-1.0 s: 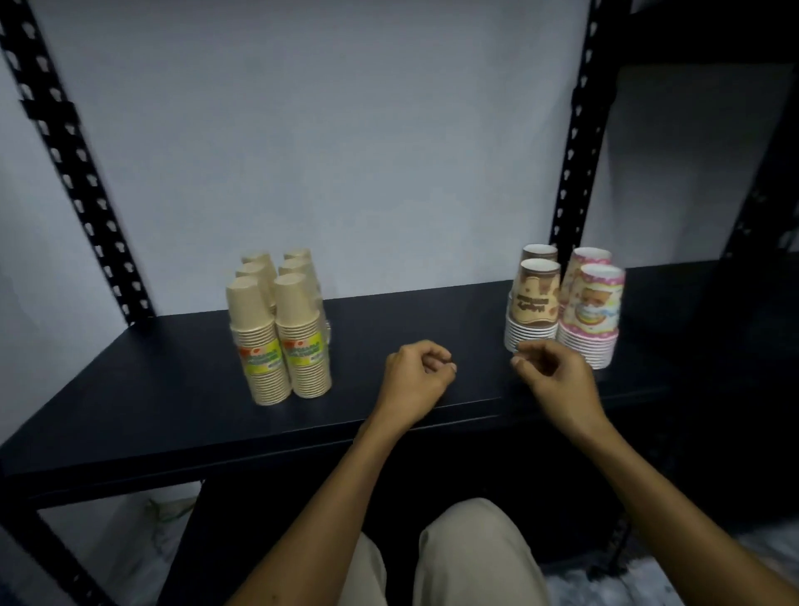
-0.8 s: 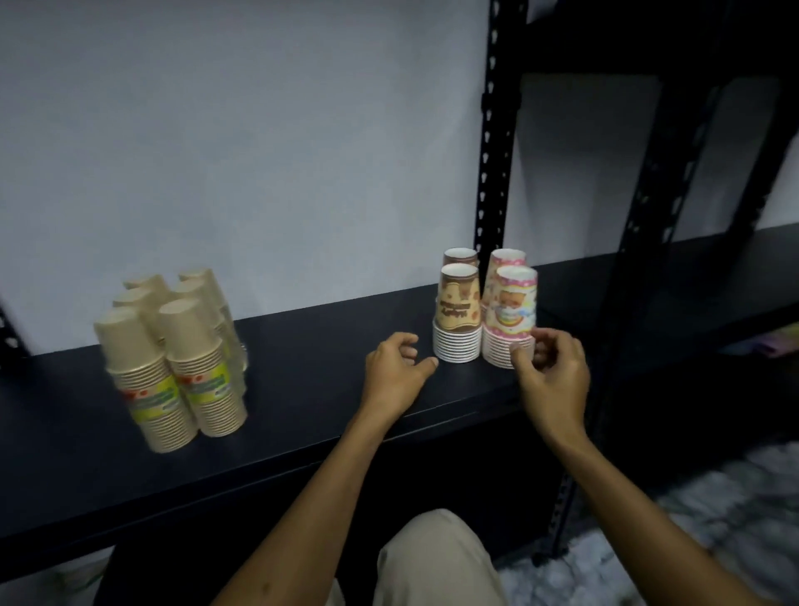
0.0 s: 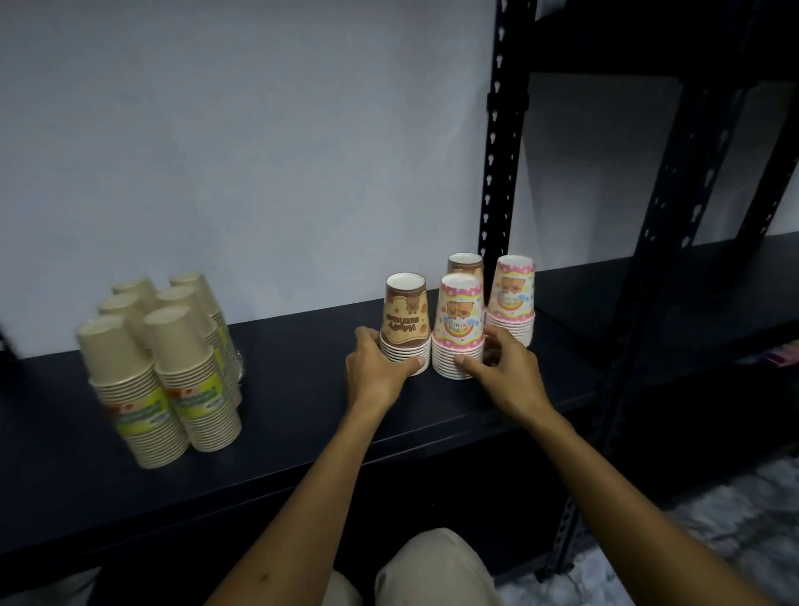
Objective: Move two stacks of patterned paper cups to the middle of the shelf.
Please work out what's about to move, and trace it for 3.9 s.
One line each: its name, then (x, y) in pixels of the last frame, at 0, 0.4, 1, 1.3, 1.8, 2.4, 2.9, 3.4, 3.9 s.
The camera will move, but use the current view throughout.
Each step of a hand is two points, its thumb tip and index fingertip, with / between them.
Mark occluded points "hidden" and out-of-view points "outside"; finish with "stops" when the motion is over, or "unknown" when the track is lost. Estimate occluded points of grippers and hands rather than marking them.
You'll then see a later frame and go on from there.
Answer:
brown patterned paper cup stack: (406, 322) (290, 326) (275, 324) (272, 326) (271, 325) (268, 326) (266, 328) (266, 315) (266, 315)
pink patterned paper cup stack: (458, 326) (345, 321) (330, 319) (327, 319) (323, 320) (319, 321) (317, 323) (322, 307) (322, 307)
left hand: (423, 359)/(384, 342) (326, 359)/(283, 349) (295, 366)/(264, 354) (296, 367)/(265, 354) (295, 368)/(265, 351) (296, 368)/(258, 349) (294, 370)/(262, 352) (309, 379)/(285, 367) (447, 352)/(430, 337)
right hand: (457, 357)/(473, 326) (355, 351)/(366, 320) (346, 346)/(352, 314) (346, 346)/(353, 313) (346, 347)/(353, 313) (343, 347)/(352, 314) (341, 347)/(352, 314) (370, 356)/(387, 321) (515, 341)/(528, 329)

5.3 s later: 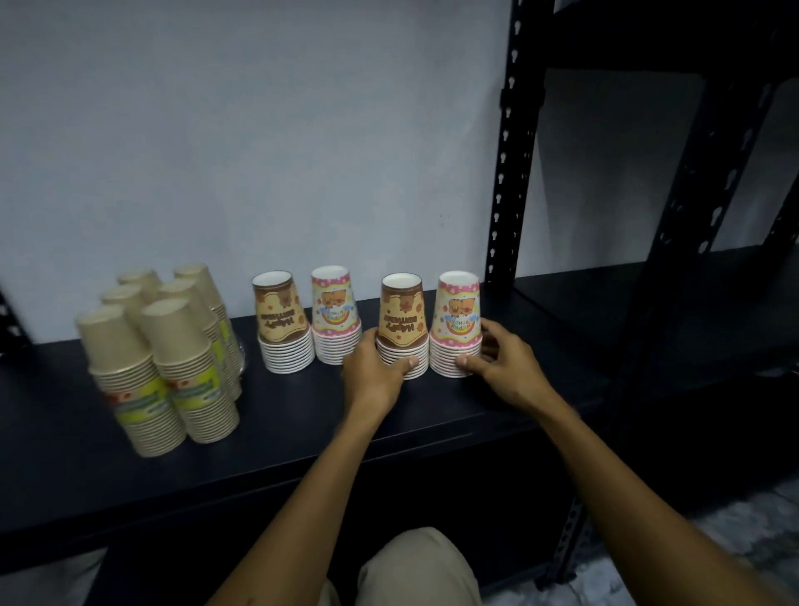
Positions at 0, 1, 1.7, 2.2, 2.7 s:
brown patterned paper cup stack: (402, 324) (281, 349) stops
pink patterned paper cup stack: (456, 324) (341, 341) stops
left hand: (416, 358)/(391, 333) (298, 382)/(259, 369) (304, 378)/(262, 361) (302, 390)/(259, 374) (302, 390)/(261, 371)
right hand: (456, 359)/(466, 318) (344, 378)/(355, 334) (352, 377)/(362, 331) stops

